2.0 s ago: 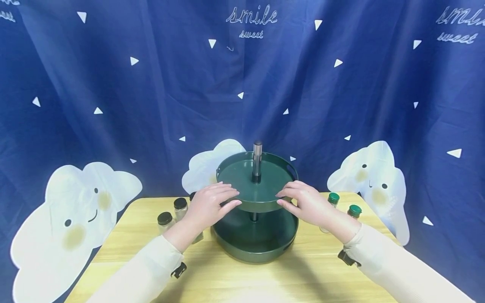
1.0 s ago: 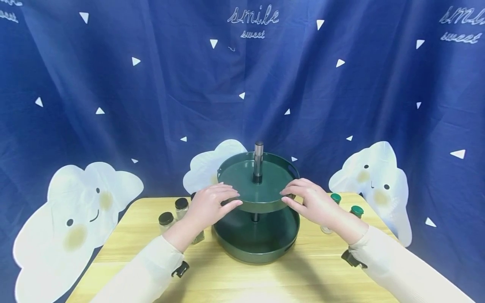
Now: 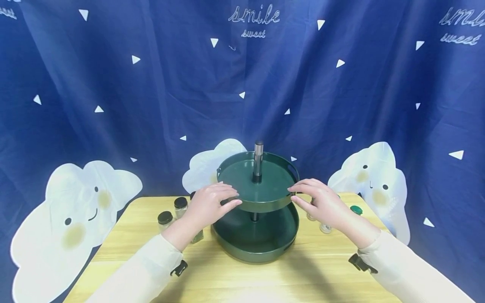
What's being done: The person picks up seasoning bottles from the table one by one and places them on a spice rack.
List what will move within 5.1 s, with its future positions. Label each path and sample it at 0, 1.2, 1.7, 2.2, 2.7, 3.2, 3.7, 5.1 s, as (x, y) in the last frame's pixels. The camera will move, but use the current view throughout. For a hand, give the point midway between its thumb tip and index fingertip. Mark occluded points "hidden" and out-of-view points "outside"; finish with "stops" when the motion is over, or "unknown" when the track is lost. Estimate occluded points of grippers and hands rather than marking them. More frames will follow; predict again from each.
right hand: (290, 196) (302, 196) (308, 197) (312, 198) (314, 197) (317, 198) (319, 198) (323, 203)

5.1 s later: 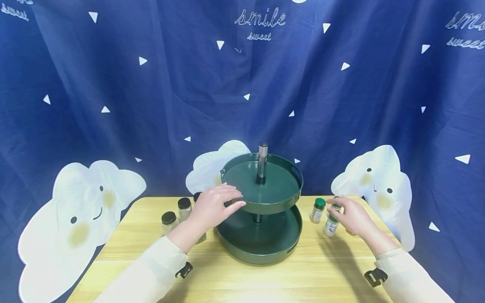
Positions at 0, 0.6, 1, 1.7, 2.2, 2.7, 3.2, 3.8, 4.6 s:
right hand: (327, 206) (327, 210) (327, 211) (327, 214) stops

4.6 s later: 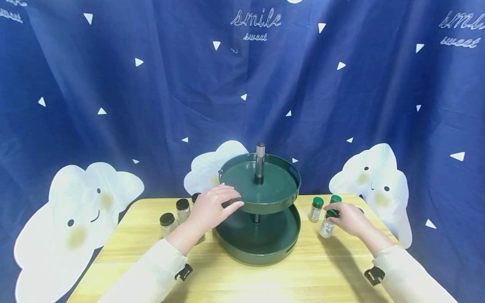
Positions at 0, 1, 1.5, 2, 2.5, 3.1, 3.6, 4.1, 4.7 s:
green-capped seasoning bottle with blue and white label: (328, 224) (328, 218) (327, 212) (328, 204) (327, 195) (322, 185) (320, 175) (312, 166) (300, 162)
right hand: (326, 217) (325, 209) (322, 204) (324, 195) (324, 186) (320, 176) (318, 165) (309, 156) (297, 152)

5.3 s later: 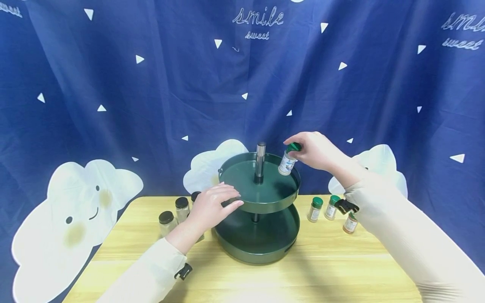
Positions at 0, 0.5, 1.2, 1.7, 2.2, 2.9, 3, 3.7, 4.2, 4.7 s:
green-capped seasoning bottle with blue and white label: (289, 159) (280, 158) (274, 159) (270, 161) (269, 165) stops
right hand: (286, 149) (276, 149) (269, 149) (266, 152) (264, 157) (264, 159) (264, 158) (262, 158) (264, 158) (266, 154)

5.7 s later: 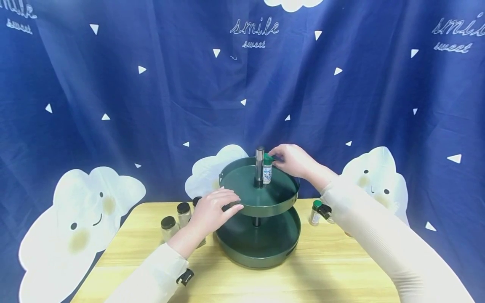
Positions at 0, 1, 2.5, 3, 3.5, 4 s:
right hand: (270, 160) (278, 168) (290, 178) (296, 179) (301, 182) (307, 187)

